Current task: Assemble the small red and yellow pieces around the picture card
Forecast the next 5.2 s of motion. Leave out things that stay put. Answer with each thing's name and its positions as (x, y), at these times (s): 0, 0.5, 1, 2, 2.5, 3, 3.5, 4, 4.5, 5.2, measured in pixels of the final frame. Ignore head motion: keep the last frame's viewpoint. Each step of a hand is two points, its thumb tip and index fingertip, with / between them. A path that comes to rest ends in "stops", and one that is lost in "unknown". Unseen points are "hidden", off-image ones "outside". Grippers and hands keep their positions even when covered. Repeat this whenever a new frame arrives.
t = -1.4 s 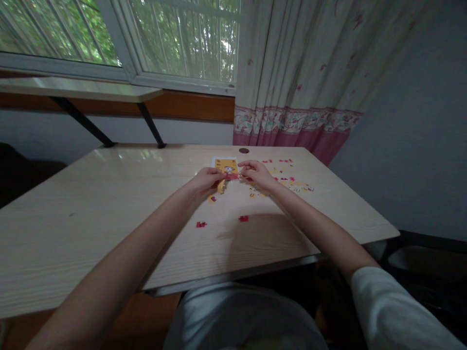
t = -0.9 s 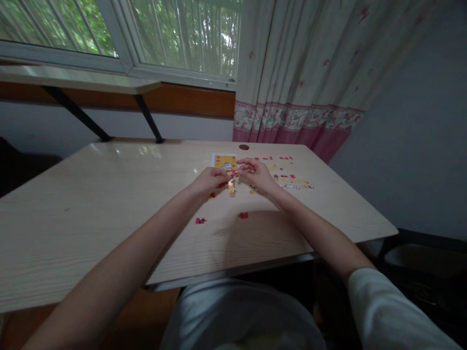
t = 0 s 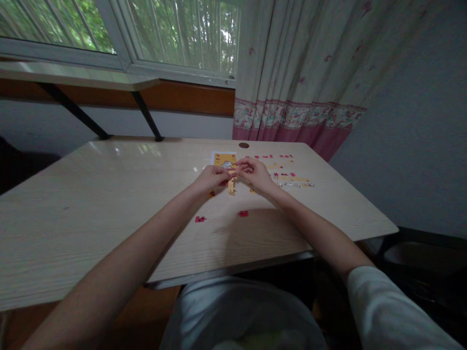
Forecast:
yellow puzzle strip: (232, 185) (230, 185) (230, 185) (229, 183) (229, 186) (221, 185) (220, 187) (221, 187) (221, 186) (227, 187)
left hand: (235, 177)/(233, 180) (234, 178)/(231, 182) (235, 181)/(234, 180) (224, 184)/(223, 181) (219, 183)/(219, 184) (210, 191)/(210, 190) (208, 190)/(210, 189) (210, 191)/(212, 190) (211, 191)/(215, 191) (214, 193)/(222, 192)
right hand: (235, 171)/(235, 166) (235, 171)/(234, 167) (236, 170)/(237, 172) (239, 181)/(239, 185) (242, 185)/(244, 187) (224, 183)/(224, 184) (221, 188)/(220, 186) (220, 188)/(220, 185) (220, 188)/(220, 187) (238, 187)/(232, 190)

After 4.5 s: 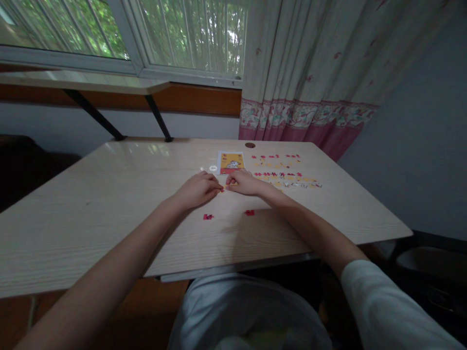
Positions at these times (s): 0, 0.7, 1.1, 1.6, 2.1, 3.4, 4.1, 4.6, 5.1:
right hand: (227, 187)/(227, 186) (244, 187)/(238, 189) (242, 185)/(238, 185) (247, 183)/(246, 184) (247, 186)/(244, 187) (222, 192)/(222, 185) (222, 186)/(224, 188) stops

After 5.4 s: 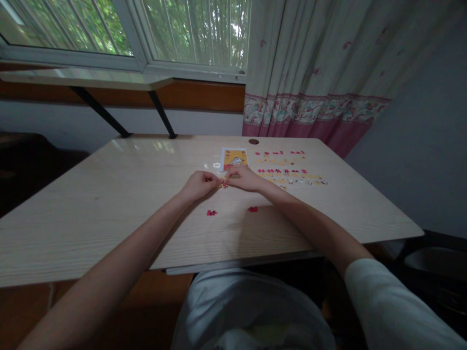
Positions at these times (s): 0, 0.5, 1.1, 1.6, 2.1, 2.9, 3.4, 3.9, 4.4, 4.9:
yellow puzzle strip: (226, 180) (230, 181) (228, 181) (229, 182) (233, 182) (237, 182) (237, 182) (234, 181) stops
left hand: (223, 181)/(220, 187) (218, 179)/(215, 186) (219, 183)/(220, 182) (223, 186)/(225, 185) (226, 187)/(233, 185) (227, 189)/(235, 188) (224, 186)/(233, 184) (219, 184)/(221, 183) (219, 180)/(222, 179) (212, 179)/(221, 179)
right hand: (224, 181)/(225, 184) (236, 174)/(235, 176) (237, 183)/(236, 182) (236, 182)/(235, 181) (236, 182)/(235, 181) (246, 182)/(242, 182) (246, 181)/(243, 180) (247, 183)/(246, 181) (246, 179)/(246, 178) (251, 175)/(249, 176)

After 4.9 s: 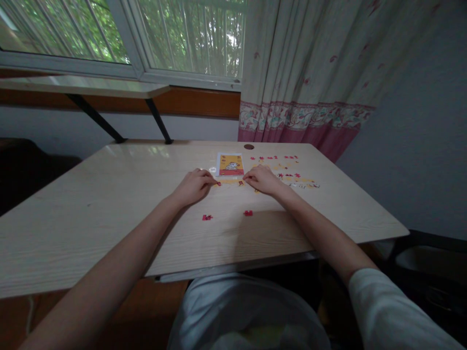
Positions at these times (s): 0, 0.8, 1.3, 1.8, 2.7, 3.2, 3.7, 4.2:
yellow puzzle piece: hidden hidden (261, 164) (261, 164) (260, 164) (251, 161) (243, 176) (241, 176)
left hand: (209, 183)/(218, 183) (209, 184)/(216, 185) (208, 185)/(216, 184) (208, 184)/(216, 184) (209, 184)/(217, 184) (214, 182)/(222, 182) (239, 177)/(239, 178) (238, 178)/(238, 180)
right hand: (247, 179)/(244, 180) (244, 182)/(242, 183) (251, 172)/(248, 173) (259, 160)/(267, 160) (260, 164)/(262, 162) (251, 164)/(249, 161) (244, 178)/(247, 174) (243, 176)/(243, 176)

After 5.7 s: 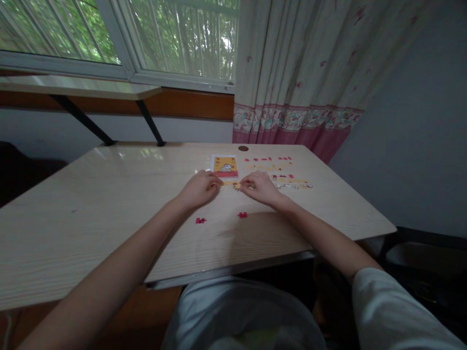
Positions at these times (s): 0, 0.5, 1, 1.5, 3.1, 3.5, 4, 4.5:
right hand: (240, 188)/(241, 185) (240, 191)/(240, 188) (239, 191)/(238, 187) (237, 191)/(236, 188) (271, 167)/(275, 167) stops

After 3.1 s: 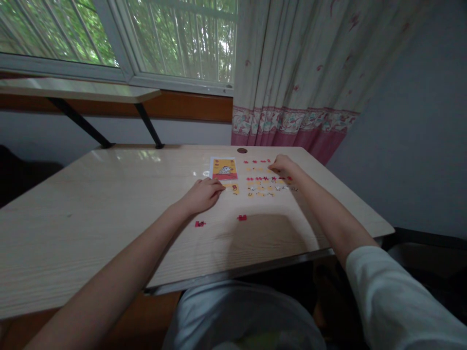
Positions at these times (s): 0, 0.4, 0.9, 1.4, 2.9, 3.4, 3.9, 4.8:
yellow puzzle piece: (270, 170) (270, 170) (272, 170) (271, 169) (235, 188) (238, 192) (236, 193) (234, 193)
left hand: (220, 192)/(225, 190) (220, 192)/(225, 190) (220, 191)/(225, 191) (220, 192)/(226, 190) (230, 188)/(230, 193) (206, 188)/(208, 188) stops
right hand: (269, 169)/(274, 169) (269, 169)/(272, 169) (270, 170)/(275, 171) (271, 170)/(273, 171) (241, 191)/(240, 187) (239, 196)/(239, 194) (239, 197)/(240, 194) (238, 198)/(234, 198)

